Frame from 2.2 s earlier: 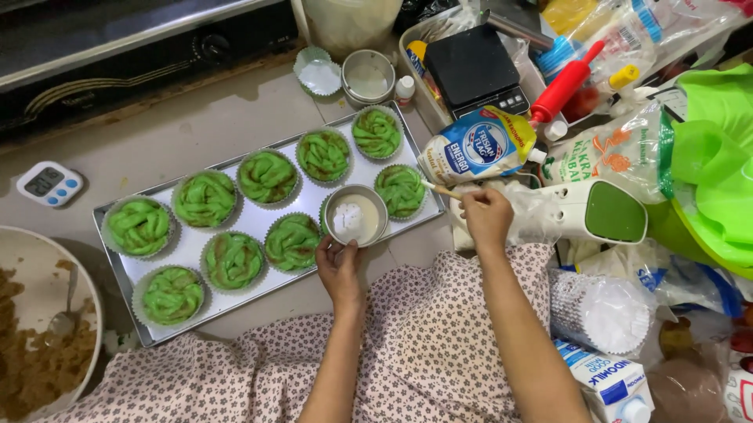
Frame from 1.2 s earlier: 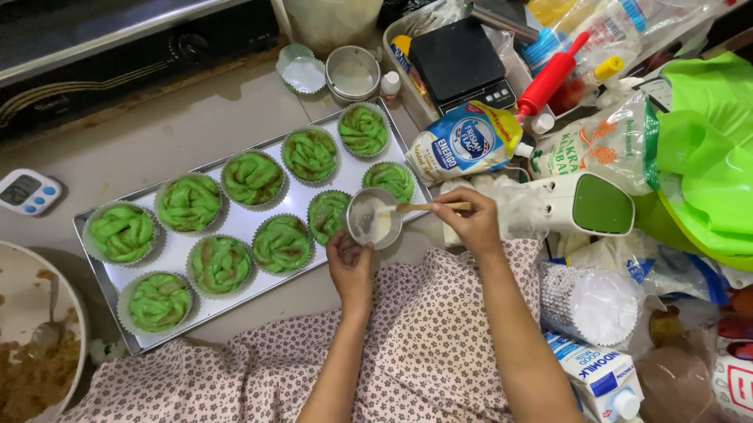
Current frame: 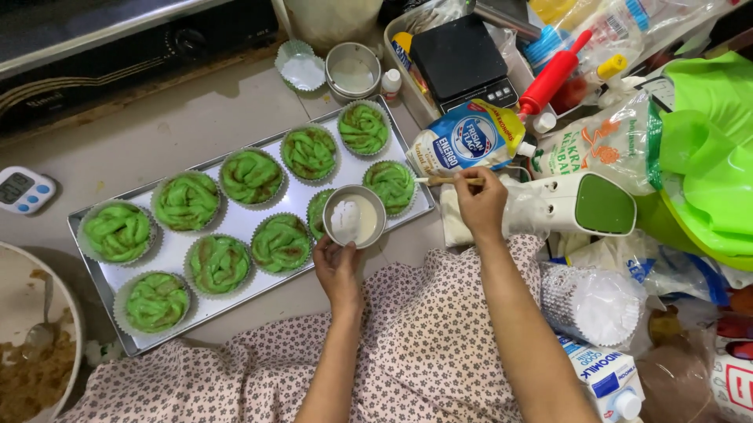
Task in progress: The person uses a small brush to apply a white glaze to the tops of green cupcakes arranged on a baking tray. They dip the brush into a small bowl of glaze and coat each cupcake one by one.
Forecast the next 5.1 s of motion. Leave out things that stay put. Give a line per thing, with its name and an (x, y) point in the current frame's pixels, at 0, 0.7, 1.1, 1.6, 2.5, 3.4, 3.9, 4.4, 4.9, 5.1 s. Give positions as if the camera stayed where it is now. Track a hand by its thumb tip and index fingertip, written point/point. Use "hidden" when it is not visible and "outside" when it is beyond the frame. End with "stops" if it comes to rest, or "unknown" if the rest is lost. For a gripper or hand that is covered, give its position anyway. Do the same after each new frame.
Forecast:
small metal glaze bowl: (353, 217) (347, 217) (346, 218) (313, 220) outside (9, 229) (35, 224) (1, 230) stops
small wooden-handled pastry brush: (451, 180) (427, 174) (434, 171) (328, 233) (158, 206) (184, 196) (38, 224) (98, 201) (118, 209) (127, 203)
left hand: (351, 243)/(329, 236) (346, 244)/(323, 237) (346, 244)/(323, 236) (305, 249)/(281, 233) outside (18, 261)/(5, 264) (50, 256)/(17, 255) (20, 258)/outside stops
right hand: (456, 176)/(457, 174) (435, 172)/(438, 170) (454, 165)/(456, 166) (330, 221)/(331, 226) (171, 201)/(171, 198) (199, 191)/(197, 189) (42, 219)/(39, 221) (109, 191)/(113, 195) (124, 203)/(120, 202) (132, 196)/(131, 197)

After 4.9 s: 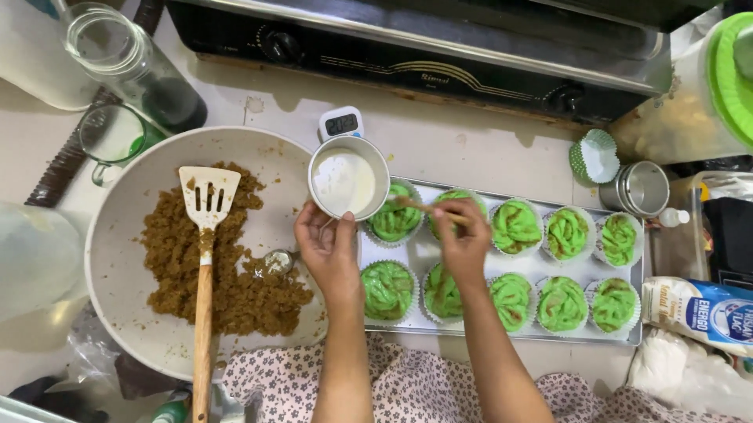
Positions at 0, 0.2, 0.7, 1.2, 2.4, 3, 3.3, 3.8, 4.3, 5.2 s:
small metal glaze bowl: (348, 179) (349, 179) (376, 184) (354, 179) (375, 183) (343, 178) (344, 178) (379, 191) (356, 182) (382, 187)
small wooden-handled pastry brush: (428, 209) (436, 208) (445, 204) (457, 198) (444, 220) (401, 248) (405, 250) (428, 223) (430, 247) (441, 225)
left hand: (352, 213)/(314, 202) (352, 214)/(314, 203) (380, 222)/(337, 197) (356, 216)/(316, 200) (375, 221)/(335, 198) (348, 217)/(311, 203) (346, 219)/(309, 203) (380, 226)/(344, 198) (356, 219)/(322, 202) (380, 228)/(347, 199)
right hand: (436, 208)/(436, 206) (445, 205)/(446, 206) (460, 210)/(464, 206) (473, 200)/(473, 200) (454, 219)/(452, 221) (405, 254)/(403, 256) (413, 256)/(410, 257) (435, 221)/(434, 225) (444, 252)/(446, 250) (451, 225)/(451, 227)

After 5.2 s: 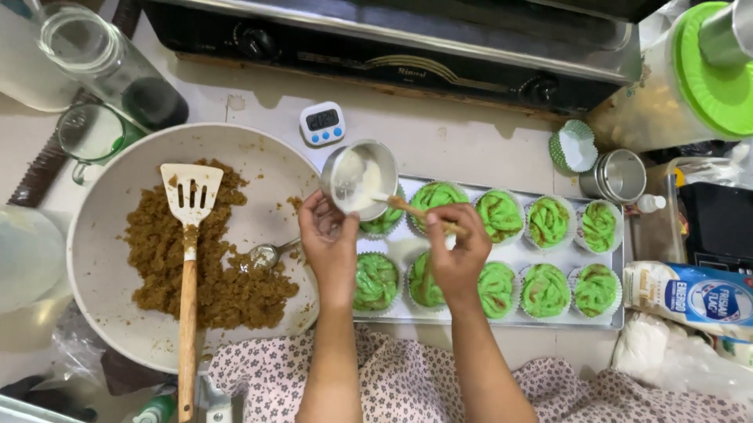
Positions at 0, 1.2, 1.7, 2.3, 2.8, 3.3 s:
small metal glaze bowl: (360, 180) (356, 182) (383, 188) (344, 176) (360, 180) (361, 177)
small wooden-handled pastry brush: (419, 214) (431, 226) (440, 216) (450, 223) (467, 229) (448, 213)
left hand: (359, 219)/(326, 193) (351, 217)/(319, 193) (373, 227)/(346, 195) (341, 211)/(308, 196) (356, 215)/(324, 193) (356, 214)/(329, 195)
right hand: (429, 213)/(429, 215) (442, 228)/(444, 227) (451, 209)/(450, 213) (474, 227)/(472, 229) (490, 238)/(491, 237) (471, 214)/(470, 218)

